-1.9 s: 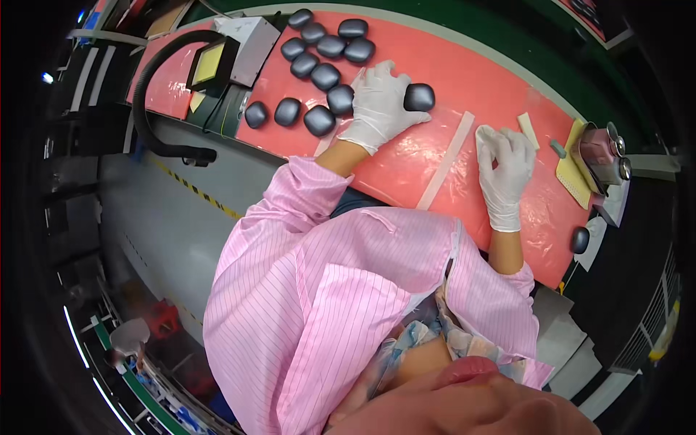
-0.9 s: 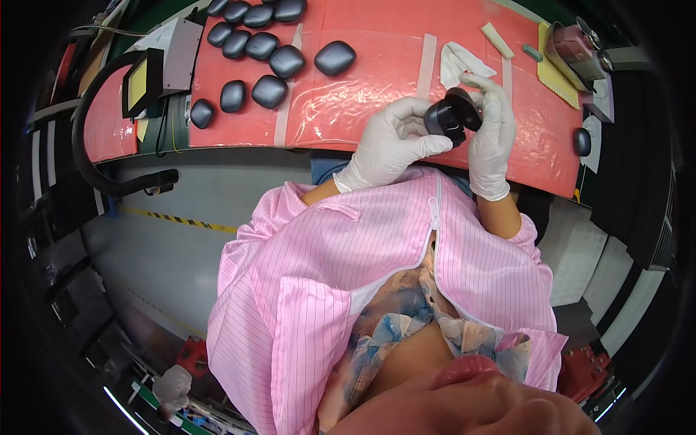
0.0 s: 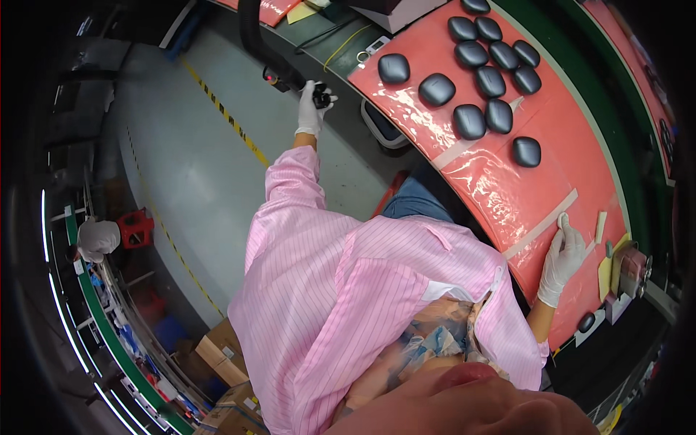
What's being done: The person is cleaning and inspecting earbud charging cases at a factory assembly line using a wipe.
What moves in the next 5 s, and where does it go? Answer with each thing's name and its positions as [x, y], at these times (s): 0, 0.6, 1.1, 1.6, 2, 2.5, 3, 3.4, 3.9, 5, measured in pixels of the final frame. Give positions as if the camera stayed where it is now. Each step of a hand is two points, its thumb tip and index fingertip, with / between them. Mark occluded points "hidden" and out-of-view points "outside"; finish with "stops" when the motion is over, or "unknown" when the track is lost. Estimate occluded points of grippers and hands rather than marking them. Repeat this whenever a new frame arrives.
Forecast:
dark gray earbud charging case: [321, 97] [519, 186] [553, 221] [536, 225] [537, 229] [540, 228] [536, 234] [545, 238] [547, 233] [530, 223]
white cleaning wipe: [562, 221] [643, 268] [566, 239] [553, 243] [562, 250] [567, 264] [572, 271] [547, 247] [542, 244] [541, 259]
left hand: [310, 82]/[323, 83] [527, 141]/[544, 176] [573, 179]/[571, 215] [555, 186]/[556, 223] [559, 192]/[557, 226] [554, 191]/[560, 215] [548, 189]/[559, 241] [556, 232]/[557, 223] [552, 227]/[557, 222] [533, 183]/[549, 212]
right hand: [562, 230]/[566, 215] [641, 274]/[645, 265] [559, 252]/[565, 238] [551, 255]/[554, 240] [553, 257]/[561, 250] [556, 260]/[562, 249] [564, 270]/[576, 263] [537, 258]/[544, 246] [524, 247]/[537, 239] [534, 264]/[542, 251]

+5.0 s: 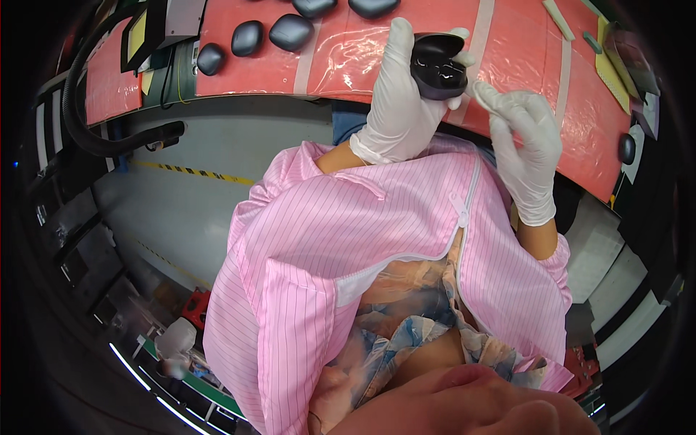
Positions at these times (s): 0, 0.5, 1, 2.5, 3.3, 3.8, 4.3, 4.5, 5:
dark gray earbud charging case: [438, 66] [449, 79] [460, 100] [559, 117] hidden hidden hidden hidden hidden
white cleaning wipe: [486, 98] [490, 80] [472, 72] [521, 83] stops
left hand: [388, 23]/[458, 38] [403, 30]/[478, 55] [437, 38]/[496, 96] [542, 142]/[554, 61] unknown
right hand: [492, 110]/[481, 88] [492, 104]/[483, 78] [478, 93]/[463, 69] [560, 131]/[580, 105] unknown

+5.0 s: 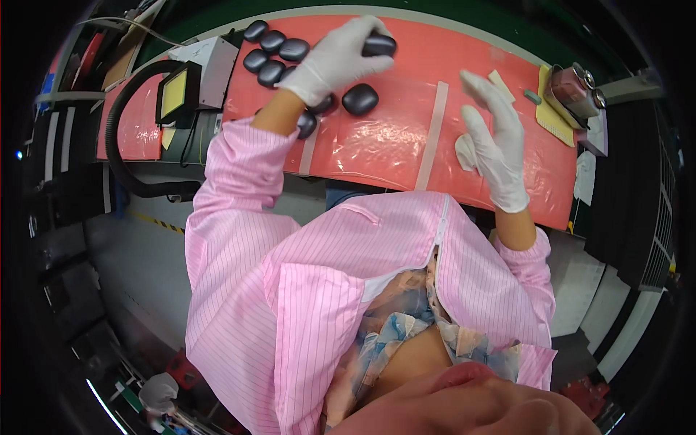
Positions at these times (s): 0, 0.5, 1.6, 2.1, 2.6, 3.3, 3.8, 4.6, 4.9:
dark gray earbud charging case: [377, 46] [438, 152] [215, 188] [253, 196] [406, 149] [402, 165] [399, 164] [402, 167] [406, 164]
white cleaning wipe: [467, 152] hidden [523, 132] [587, 74] [415, 160] [464, 160] [406, 171] [466, 155] [461, 152]
left hand: [385, 60]/[374, 33] [433, 167]/[430, 134] [200, 181]/[209, 176] [217, 185]/[262, 161] [373, 106]/[426, 122] [379, 125]/[430, 132] [381, 157]/[416, 131] [383, 155]/[423, 134] [393, 161]/[427, 132]
right hand: [464, 114]/[461, 88] [452, 144]/[449, 125] [527, 140]/[524, 126] [593, 81]/[589, 68] [440, 165]/[423, 155] [453, 169]/[449, 148] [429, 176]/[414, 165] [481, 162]/[475, 148] [464, 162]/[464, 151]

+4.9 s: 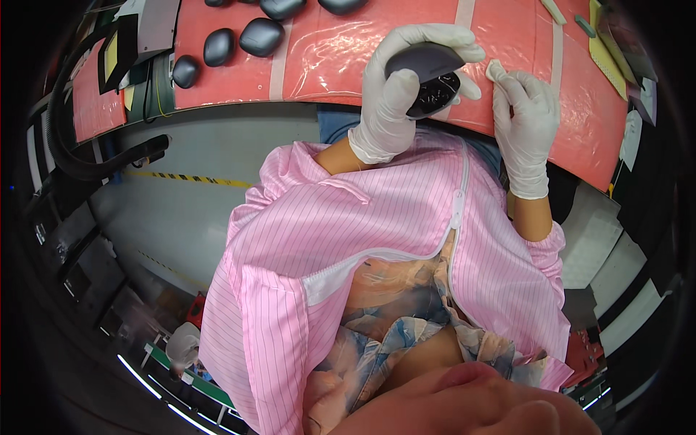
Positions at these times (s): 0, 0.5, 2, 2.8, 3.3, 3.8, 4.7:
dark gray earbud charging case: [425, 79] [423, 68] [432, 91] [415, 83] [425, 80] [440, 76] [439, 87]
white cleaning wipe: [496, 72] hidden [525, 94] [457, 88] [501, 110] [439, 95] [495, 121]
left hand: [399, 74]/[453, 36] [406, 60]/[438, 30] [406, 88]/[462, 44] [393, 86]/[441, 39] [368, 64]/[449, 36] [407, 60]/[457, 36] [386, 62]/[470, 44]

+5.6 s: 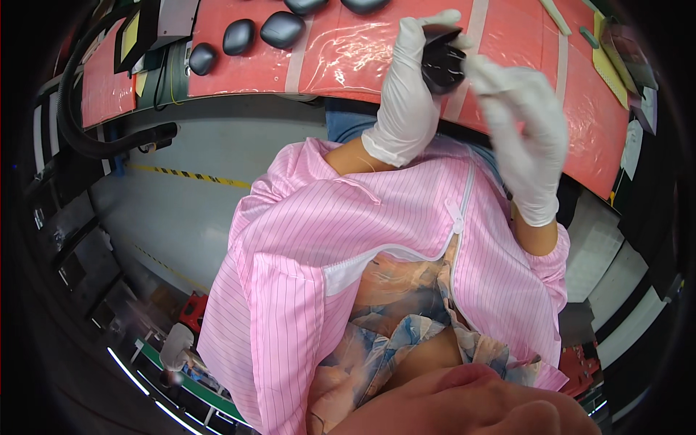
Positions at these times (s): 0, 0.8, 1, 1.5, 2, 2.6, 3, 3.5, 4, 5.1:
dark gray earbud charging case: [442, 61] [450, 65] [449, 62] [442, 57] [458, 76] [456, 70] [431, 64] [447, 72] [430, 66] [473, 104]
white cleaning wipe: [476, 70] [491, 65] [489, 117] [488, 95] [459, 104] [527, 115] [496, 134] [475, 101] [517, 111] [467, 85]
left hand: [397, 21]/[453, 20] [395, 28]/[465, 36] [400, 27]/[465, 31] [395, 32]/[433, 9] [408, 31]/[471, 45] [390, 22]/[490, 54] [378, 29]/[493, 64] [440, 56]/[481, 68] [403, 38]/[485, 65] [447, 47]/[496, 97]
right hand: [477, 101]/[463, 84] [483, 92]/[469, 70] [479, 113]/[467, 98] [478, 102]/[467, 82] [480, 117]/[467, 98] [517, 125]/[514, 103] [498, 143]/[487, 125] [477, 112]/[470, 93] [516, 121]/[511, 97] [483, 109]/[467, 84]

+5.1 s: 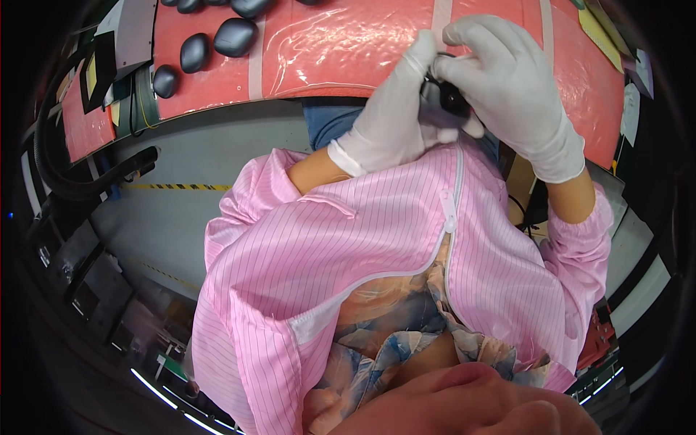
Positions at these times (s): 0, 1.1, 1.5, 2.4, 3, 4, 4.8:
dark gray earbud charging case: [443, 96] [442, 77] [445, 75] [610, 71] [615, 74] stops
dark gray earbud charging case: outside outside outside outside [438, 28] [409, 101] [200, 133]
white cleaning wipe: [444, 65] [522, 47] [522, 47] [522, 47] [522, 47] [505, 37] [526, 40]
left hand: [413, 26]/[477, 75] [427, 55]/[475, 61] [410, 32]/[478, 55] outside [437, 44]/[419, 12] [409, 105]/[445, 78] [180, 145]/[197, 122]
right hand: [465, 90]/[443, 64] [460, 124]/[456, 42] [452, 114]/[476, 25] [614, 65]/[623, 63] [438, 56]/[445, 6] [514, 37]/[520, 29] [538, 44]/[531, 28]

